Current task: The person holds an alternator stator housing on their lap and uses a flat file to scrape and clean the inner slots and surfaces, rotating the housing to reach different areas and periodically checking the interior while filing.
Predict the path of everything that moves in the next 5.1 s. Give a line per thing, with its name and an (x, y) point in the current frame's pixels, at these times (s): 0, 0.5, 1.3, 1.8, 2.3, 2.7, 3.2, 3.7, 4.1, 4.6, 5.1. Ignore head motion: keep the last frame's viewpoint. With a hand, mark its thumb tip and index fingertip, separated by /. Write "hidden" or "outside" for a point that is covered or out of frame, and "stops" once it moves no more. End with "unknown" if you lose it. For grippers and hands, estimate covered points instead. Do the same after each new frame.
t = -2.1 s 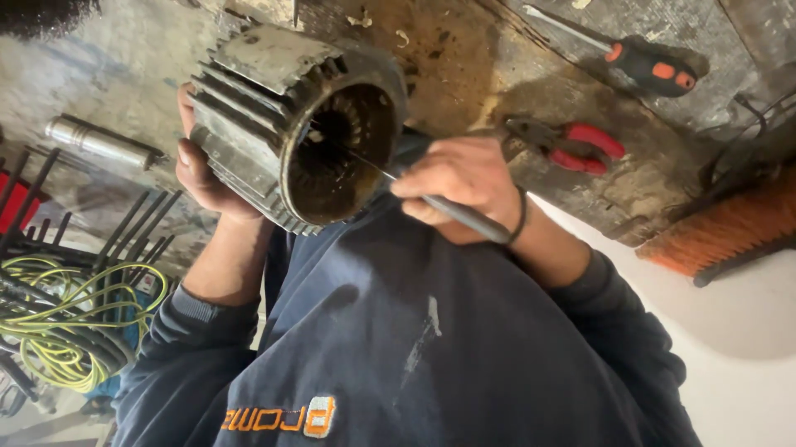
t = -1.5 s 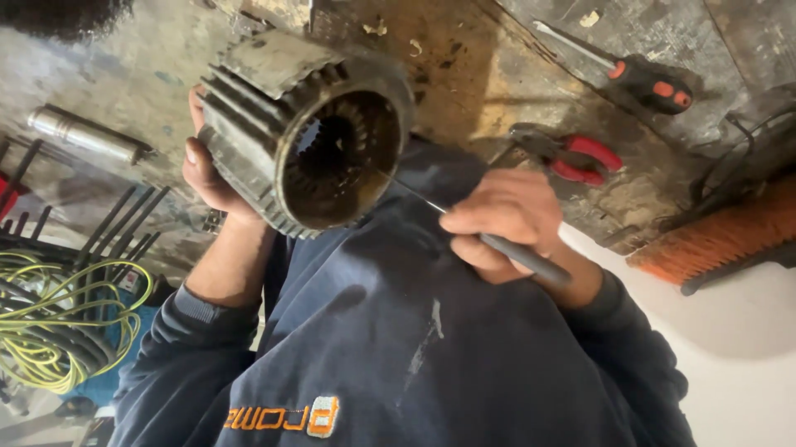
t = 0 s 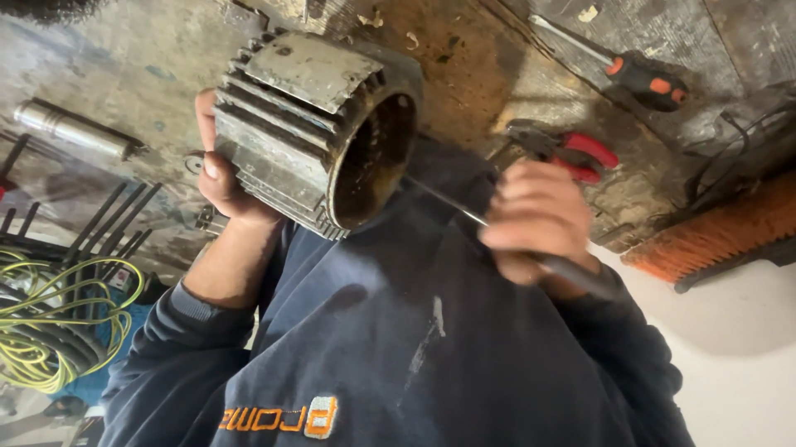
finned metal stator housing: (313, 130) (333, 132) (353, 147) (342, 146) (331, 147) (324, 156) (333, 149) (389, 123) (397, 147) (410, 133) (439, 171)
gray-handled knife: (504, 233) (441, 77) (425, 60) (431, 55) (422, 51) (386, 62) (546, 100) (580, 201) (595, 215) (501, 252) (475, 239)
left hand: (211, 162)/(235, 104) (240, 175)/(288, 125) (335, 161)/(341, 100) (294, 162)/(290, 141) (210, 124)/(241, 96) (194, 117)/(226, 103) (268, 172)/(298, 126) (388, 203)/(384, 161) (389, 212)/(395, 184) (413, 232)/(420, 173) (386, 235)/(402, 175)
right hand: (515, 272)/(489, 228) (425, 153)/(436, 90) (416, 142)/(426, 96) (418, 145)/(429, 95) (411, 142)/(422, 91) (383, 156)/(385, 100) (510, 173)/(531, 130) (593, 227)/(590, 204) (565, 256)/(595, 222) (517, 303)/(529, 264) (474, 279)/(475, 252)

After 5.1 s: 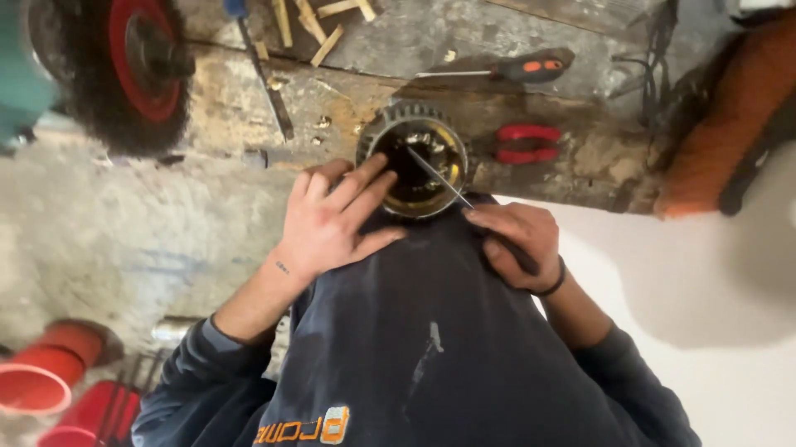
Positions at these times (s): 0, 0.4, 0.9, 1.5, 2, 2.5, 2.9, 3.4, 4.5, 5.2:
finned metal stator housing: (413, 161) (422, 172) (419, 180) (421, 187) (430, 183) (428, 180) (434, 176) (428, 173) (425, 164) (431, 167)
gray-handled knife: (470, 206) (466, 215) (467, 220) (460, 233) (457, 236) (461, 234) (451, 234) (435, 233) (457, 219) (458, 217)
left hand: (400, 226)/(389, 174) (407, 203)/(398, 152) (403, 193)/(397, 158) (394, 186)/(402, 161) (398, 178)/(410, 156) (392, 173)/(406, 153) (399, 176)/(410, 152) (393, 165)/(410, 145) (389, 162)/(408, 142) (390, 176)/(412, 153)
right hand: (488, 241)/(475, 216) (483, 248)/(471, 223) (482, 251)/(469, 228) (477, 261)/(461, 240) (461, 262)/(452, 239) (469, 261)/(460, 236) (456, 261)/(452, 240) (433, 261)/(433, 238) (452, 239)/(447, 212) (458, 242)/(449, 214)

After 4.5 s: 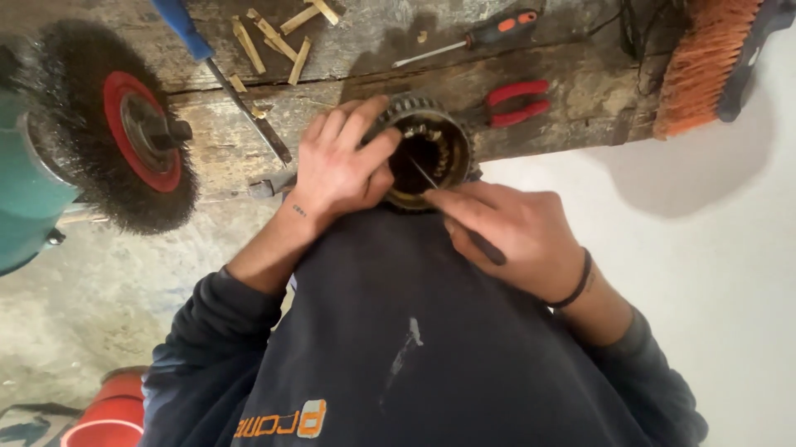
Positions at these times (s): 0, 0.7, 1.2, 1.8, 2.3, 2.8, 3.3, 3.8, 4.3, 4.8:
finned metal stator housing: (417, 151) (422, 153) (416, 155) (411, 157) (404, 156) (409, 149) (403, 152) (399, 155) stops
gray-handled knife: (445, 199) (459, 195) (455, 206) (454, 208) (449, 206) (483, 161) (465, 180) (466, 177) (455, 197) (448, 186)
left hand: (381, 159)/(392, 134) (386, 172)/(397, 145) (377, 207)/(380, 162) (380, 194)/(380, 152) (378, 186)/(371, 145) (378, 204)/(383, 180) (373, 199)/(378, 176) (376, 203)/(381, 180) stops
right hand: (448, 220)/(431, 194) (466, 221)/(447, 195) (476, 237)/(457, 225) (472, 238)/(456, 226) (470, 232)/(442, 217) (499, 178)/(479, 162) (486, 209)/(454, 191) (489, 206)/(470, 185) (483, 224)/(453, 205) (457, 219)/(432, 193)

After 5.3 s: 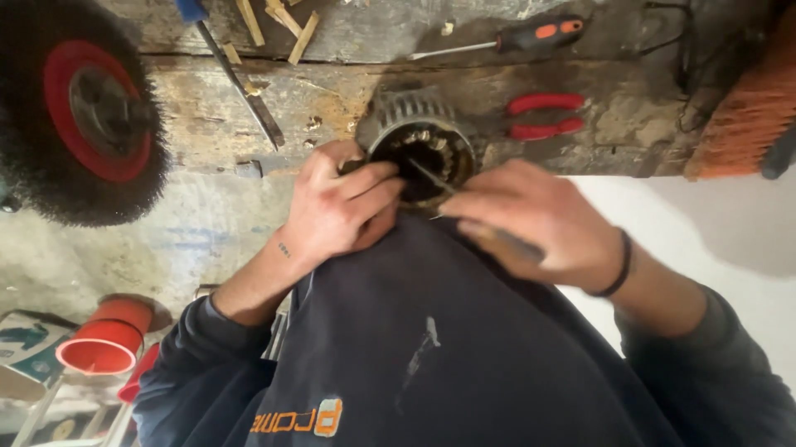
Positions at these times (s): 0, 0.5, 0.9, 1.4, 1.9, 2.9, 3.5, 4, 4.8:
finned metal stator housing: (418, 151) (411, 145) (415, 148) (418, 158) (413, 163) (420, 157) (400, 170) (400, 180) (404, 184)
gray-handled knife: (465, 202) (435, 195) (459, 201) (475, 218) (486, 200) (469, 222) (466, 244) (464, 230) (443, 238)
left hand: (388, 201)/(400, 182) (387, 202)/(395, 184) (386, 206)/(396, 189) (388, 210)/(398, 190) (383, 212)/(396, 194) (377, 212)/(387, 193) (377, 197)/(379, 152) (377, 198)/(375, 164) (374, 195)/(373, 174)
right hand: (465, 231)/(452, 205) (427, 211)/(422, 194) (459, 213)/(447, 196) (487, 241)/(482, 221) (499, 229)/(489, 197) (468, 244)/(467, 223) (464, 255)/(462, 239) (471, 245)/(474, 228) (443, 252)/(446, 237)

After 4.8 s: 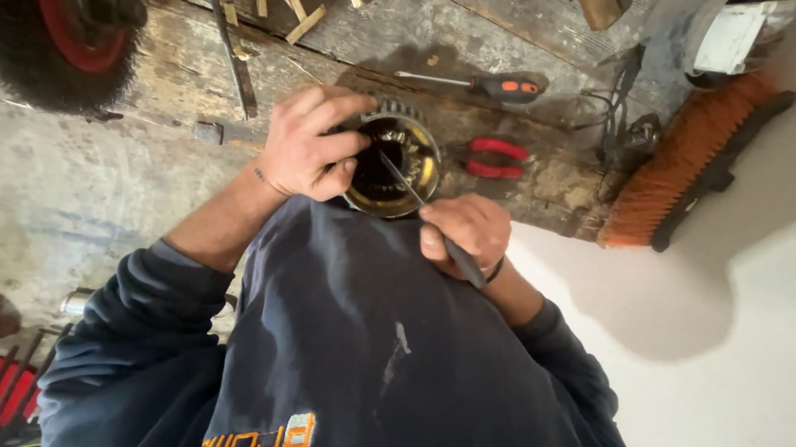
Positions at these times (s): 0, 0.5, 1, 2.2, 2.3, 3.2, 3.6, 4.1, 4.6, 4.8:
gray-handled knife: (427, 211) (401, 207) (416, 194) (479, 161) (485, 149) (446, 96) (412, 57) (415, 138) (427, 142) (435, 131)
left hand: (357, 161)/(357, 141) (357, 159)/(355, 141) (356, 154)/(377, 128) (369, 192)/(349, 153) (372, 200)/(352, 152) (376, 211)/(354, 157) (382, 210)/(360, 158) (381, 209)/(358, 156) stops
right hand: (423, 225)/(430, 211) (387, 211)/(393, 197) (407, 201)/(413, 185) (493, 173)/(495, 149) (499, 144)/(500, 134) (438, 62)/(458, 65) (383, 19)/(412, 37) (386, 131)/(416, 120) (418, 142)/(437, 117) (415, 121)/(439, 107)

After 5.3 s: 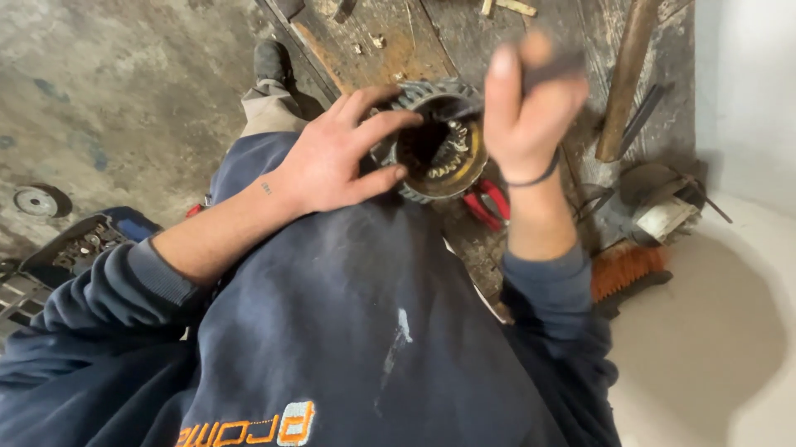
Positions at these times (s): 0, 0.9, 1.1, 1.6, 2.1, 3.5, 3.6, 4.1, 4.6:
gray-handled knife: (504, 89) (461, 204) (474, 190) (463, 82) (508, 172) (488, 171) (479, 170) (476, 91) (500, 175)
left hand: (397, 173)/(413, 115) (397, 164)/(425, 79) (396, 165)/(426, 80) (397, 166)/(426, 82) (397, 165)/(429, 83) stops
right hand: (502, 63)/(502, 85) (451, 218)/(466, 206) (471, 201)/(479, 190) (475, 5)/(466, 60) (531, 170)/(520, 167) (496, 165)/(495, 155) (476, 161)/(482, 150) (480, 51)/(470, 83) (517, 178)/(512, 165)

